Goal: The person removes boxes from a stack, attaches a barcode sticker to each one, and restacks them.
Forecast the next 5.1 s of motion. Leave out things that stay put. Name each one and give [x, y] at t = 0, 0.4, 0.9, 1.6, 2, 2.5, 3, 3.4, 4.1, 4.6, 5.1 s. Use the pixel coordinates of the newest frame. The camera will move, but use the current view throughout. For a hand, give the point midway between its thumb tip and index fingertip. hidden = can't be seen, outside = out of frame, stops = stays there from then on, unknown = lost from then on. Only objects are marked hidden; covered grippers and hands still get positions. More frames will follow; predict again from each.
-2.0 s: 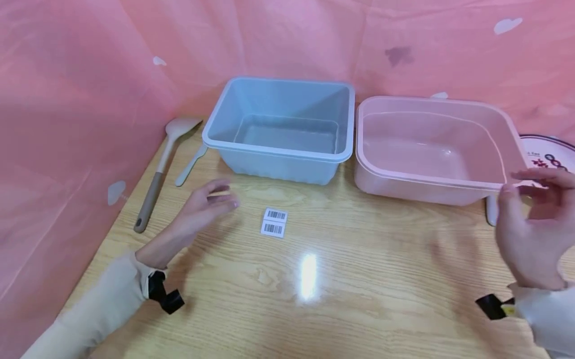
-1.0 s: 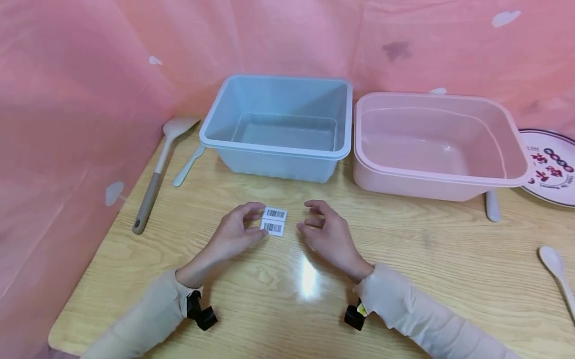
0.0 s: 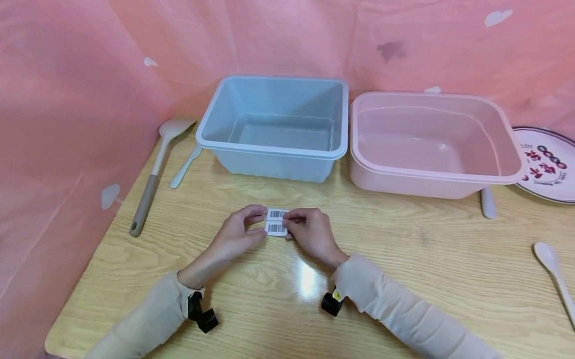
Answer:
white barcode sticker: [277, 213] [289, 202] [302, 200] [303, 208] [302, 211] [306, 219] [314, 215] [315, 214] [323, 211] [331, 204] [330, 206]
white barcode sticker: [276, 228] [288, 218] [301, 219] [304, 228] [307, 229] [308, 233] [308, 235] [306, 235] [306, 238] [303, 248] [302, 241]
pale blue sticker backing sheet: [277, 221] [288, 211] [301, 209] [303, 219] [305, 222] [308, 228] [309, 225] [307, 224] [308, 227] [304, 238] [302, 233]
left hand: [276, 221] [281, 212] [300, 215] [310, 222] [312, 223] [313, 226] [310, 227] [308, 229] [305, 232] [304, 241] [299, 240]
right hand: [292, 220] [306, 211] [327, 211] [312, 218] [313, 220] [319, 221] [329, 212] [331, 209] [343, 203] [351, 197] [350, 199]

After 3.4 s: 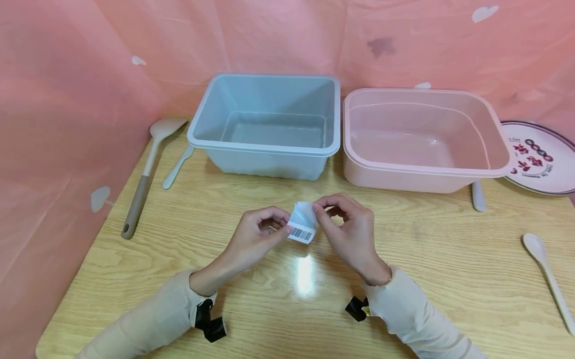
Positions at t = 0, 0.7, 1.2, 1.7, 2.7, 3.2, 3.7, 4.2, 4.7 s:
white barcode sticker: [309, 211] [317, 208] [325, 201] [324, 203] [308, 204] [307, 201] [306, 202] [306, 204] [286, 200]
white barcode sticker: [301, 233] [300, 236] [298, 246] [297, 239] stops
pale blue sticker backing sheet: [302, 222] [302, 225] [299, 236] [296, 231] stops
left hand: [302, 226] [299, 230] [299, 239] [294, 238] [316, 201] [310, 201] [303, 198] [304, 201] [284, 199]
right hand: [325, 206] [337, 200] [345, 194] [344, 196] [324, 206] [316, 210] [341, 195] [328, 203] [307, 201]

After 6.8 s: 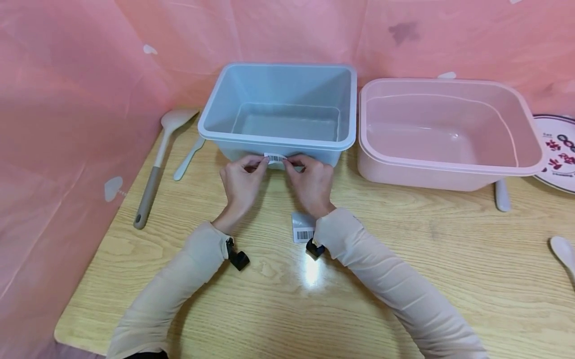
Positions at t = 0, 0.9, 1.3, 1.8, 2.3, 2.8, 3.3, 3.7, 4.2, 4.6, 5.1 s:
pale blue sticker backing sheet: [304, 227] [304, 227] [304, 227] [304, 227] [304, 227] [306, 227] [309, 228] [310, 223] [314, 226] [315, 228] [319, 227]
left hand: [276, 156] [276, 158] [283, 164] [281, 164] [289, 181] [296, 224] [309, 229] [314, 222] [323, 225] [325, 227] [328, 231]
right hand: [295, 159] [296, 165] [287, 166] [289, 169] [312, 187] [329, 225] [325, 230] [327, 226] [326, 226] [326, 228] [328, 233]

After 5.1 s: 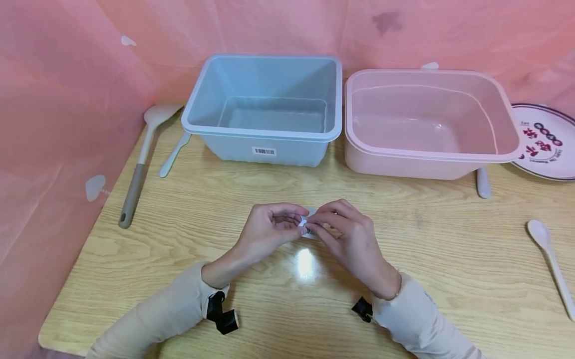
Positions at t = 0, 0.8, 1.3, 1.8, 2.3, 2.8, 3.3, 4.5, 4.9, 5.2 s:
white barcode sticker: [304, 225] [303, 230] [303, 233] [309, 236] [314, 240] [317, 240] [315, 238] [354, 210] [385, 197] [402, 186]
pale blue sticker backing sheet: [307, 219] [306, 220] [304, 223] [302, 222] [297, 218] [296, 226] [294, 221] stops
left hand: [316, 223] [311, 218] [307, 216] [303, 215] [297, 210] [297, 224] [329, 240] [351, 206] [382, 192] [400, 182]
right hand: [316, 225] [318, 234] [319, 239] [324, 244] [332, 246] [335, 247] [337, 242] [376, 217] [408, 203] [424, 191]

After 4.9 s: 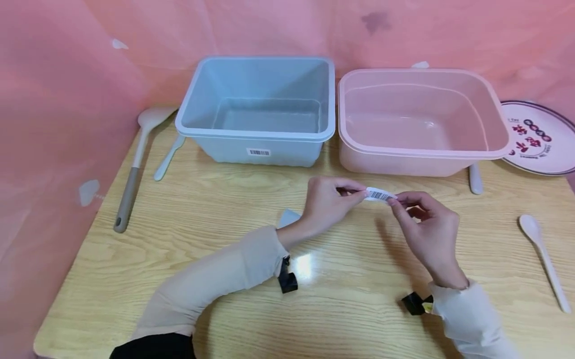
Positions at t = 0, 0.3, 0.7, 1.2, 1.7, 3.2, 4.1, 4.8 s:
white barcode sticker: [379, 195] [396, 185] [406, 173] [406, 168] [408, 165] [405, 165] stops
left hand: [376, 191] [394, 181] [407, 170] [406, 165] [405, 164] [410, 174] [411, 175] [393, 182]
right hand: [402, 201] [418, 189] [427, 177] [429, 170] [426, 165] [420, 170] [415, 174] [408, 181]

